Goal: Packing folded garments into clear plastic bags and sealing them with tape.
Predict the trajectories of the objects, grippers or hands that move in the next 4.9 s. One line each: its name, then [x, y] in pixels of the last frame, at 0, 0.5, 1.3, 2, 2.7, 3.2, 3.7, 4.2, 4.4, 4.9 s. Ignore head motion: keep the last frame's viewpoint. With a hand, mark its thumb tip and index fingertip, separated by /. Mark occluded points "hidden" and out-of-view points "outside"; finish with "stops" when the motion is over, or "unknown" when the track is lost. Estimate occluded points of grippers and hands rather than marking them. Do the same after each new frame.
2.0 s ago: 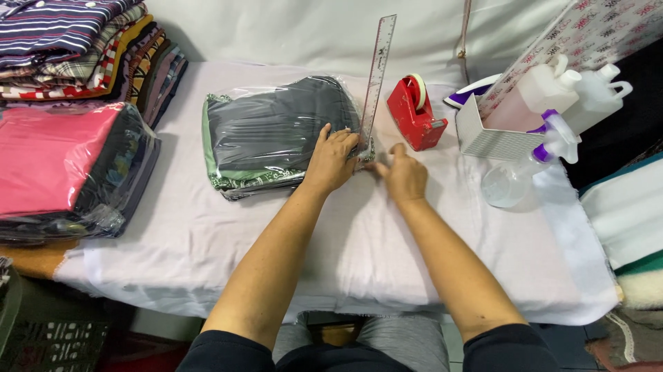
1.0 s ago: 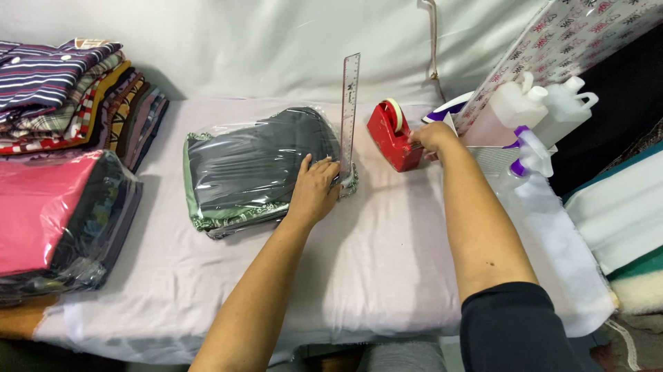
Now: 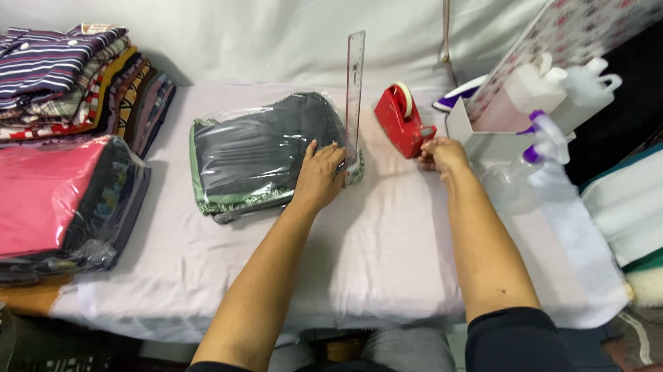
clear plastic ruler: [353, 98] [353, 98] [353, 98] [353, 98] [358, 98] [354, 88] [363, 60] [391, 176] [394, 170] [394, 170]
left hand: [344, 174]/[343, 154] [346, 171]/[346, 153] [343, 170]/[346, 153] [346, 172]/[346, 154] [356, 178]/[344, 139] [353, 174]/[344, 141] [351, 173]/[344, 141] [354, 168]/[345, 133] [349, 161]/[346, 141] [351, 163]/[348, 162]
right hand: [423, 143]/[421, 147] [368, 187]/[368, 186] [344, 178]/[355, 180] [369, 164]/[369, 157] [359, 145]/[358, 142] [359, 135]/[359, 133] [368, 115]/[367, 112] [405, 167]/[403, 164] [409, 167]/[408, 161] [412, 133]/[407, 130]

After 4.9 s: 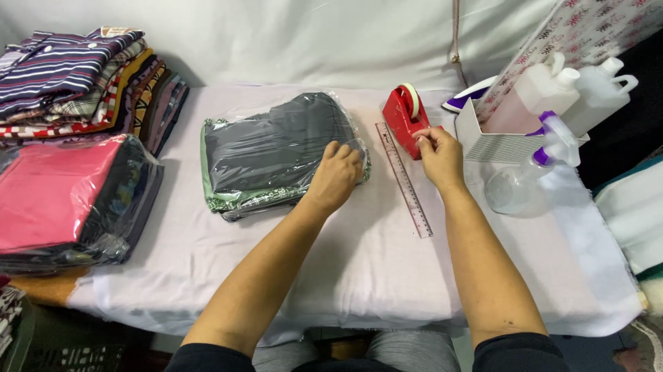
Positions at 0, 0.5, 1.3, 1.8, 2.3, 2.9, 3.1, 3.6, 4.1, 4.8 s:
clear bag of gray and green garments: [283, 153] [282, 155] [281, 157] [281, 157] [282, 155] [278, 157] [278, 156] [280, 158] [286, 154] [304, 167]
left hand: [357, 170]/[354, 169] [355, 171]/[352, 166] [350, 168]/[350, 170] [349, 168]/[350, 170] [350, 167]/[350, 169] [348, 167]/[348, 167] [348, 167]/[348, 169] [347, 165]/[350, 171] [307, 168]/[323, 163] [321, 255]/[283, 219]
right hand: [420, 139]/[415, 137] [434, 118]/[431, 126] [440, 136]/[438, 138] [440, 147]/[439, 149] [412, 159]/[411, 160] [350, 179]/[356, 179] [354, 173]/[364, 174] [349, 181]/[373, 175] [369, 166]/[378, 167] [378, 177]/[374, 176]

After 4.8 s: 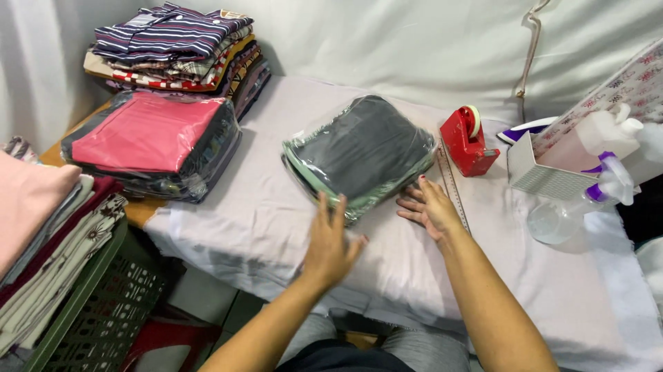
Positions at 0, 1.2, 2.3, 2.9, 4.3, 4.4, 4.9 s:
clear bag of gray and green garments: [359, 155] [363, 167] [370, 175] [219, 117] [111, 88] [110, 86] [103, 82]
left hand: [361, 236]/[336, 194] [338, 148]/[319, 128] [342, 149]/[335, 151] [194, 128]/[179, 112] [98, 110]/[45, 127] [95, 110]/[42, 126] [197, 138]/[217, 107]
right hand: [423, 179]/[417, 179] [402, 160]/[412, 151] [428, 219]/[424, 212] [326, 130]/[318, 110] [197, 96]/[207, 72] [198, 95]/[209, 74] [297, 157]/[303, 139]

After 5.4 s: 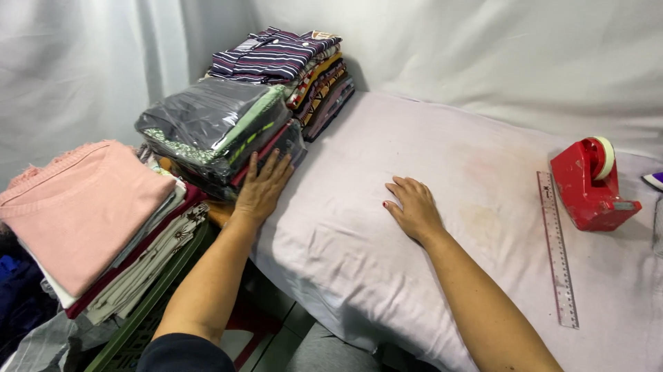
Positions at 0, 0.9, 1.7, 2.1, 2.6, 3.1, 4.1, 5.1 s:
left hand: [277, 184]/[294, 165] [359, 199]/[343, 173] [349, 203]/[337, 179] [347, 202]/[335, 178] [368, 193]/[365, 175] [395, 193]/[395, 169] [340, 147]/[315, 137] [316, 145]/[295, 135]
right hand: [385, 203]/[388, 185] [411, 256]/[411, 225] [403, 278]/[394, 255] [406, 272]/[399, 247] [418, 257]/[416, 231] [418, 260]/[415, 232] [417, 243]/[409, 232] [312, 125]/[308, 111]

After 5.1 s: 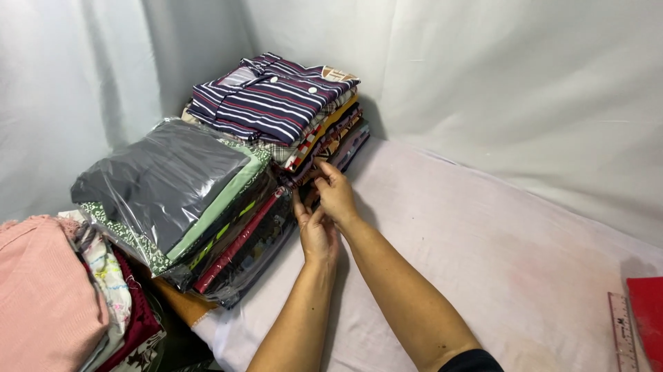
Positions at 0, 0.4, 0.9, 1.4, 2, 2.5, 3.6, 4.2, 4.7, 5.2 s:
folded garment stack with striped shirt: [273, 105] [276, 102] [281, 102] [281, 106] [281, 105] [280, 100] [356, 202] [490, 308] [481, 296] [485, 278]
left hand: [323, 207]/[296, 188] [320, 203]/[291, 176] [316, 205]/[290, 171] [312, 198]/[292, 170] [322, 184]/[301, 168] [329, 185]/[310, 167] [307, 174]/[340, 154] [366, 205]/[393, 204] [367, 248]/[383, 242] [416, 243]/[411, 238]
right hand: [319, 179]/[315, 158] [323, 181]/[327, 161] [380, 160]/[379, 158] [349, 171]/[342, 156] [348, 140]/[339, 139] [339, 133]/[362, 113] [410, 270]/[412, 247] outside outside [600, 317]/[571, 321]

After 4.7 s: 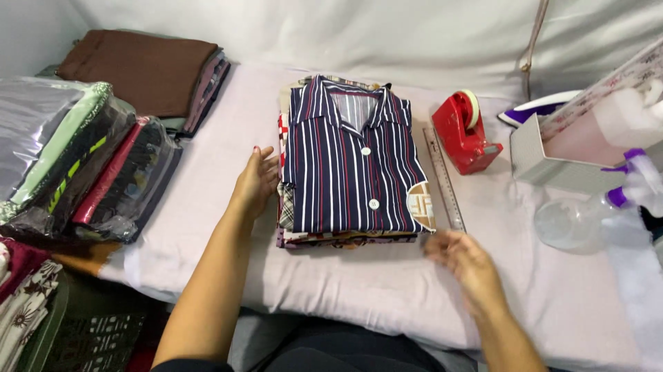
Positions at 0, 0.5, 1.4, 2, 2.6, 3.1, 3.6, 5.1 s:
folded garment stack with striped shirt: [354, 163] [357, 152] [367, 171] [355, 167] [351, 169] [357, 170] [353, 166] [377, 141]
patterned pack of plastic bags: [611, 93] [611, 93] [611, 93] [611, 93] [611, 93] [611, 93] [611, 93] outside
left hand: [257, 150]/[274, 149] [292, 133]/[299, 144] [309, 128]/[306, 147] [298, 124]/[289, 121] [294, 233]/[293, 218] [317, 129]/[304, 122] [348, 117]/[328, 92] outside
right hand: [452, 246]/[438, 232] [426, 147]/[418, 164] [456, 157]/[443, 159] [415, 144]/[413, 142] [390, 246]/[388, 232] [417, 138]/[417, 146] [395, 129]/[415, 90] outside

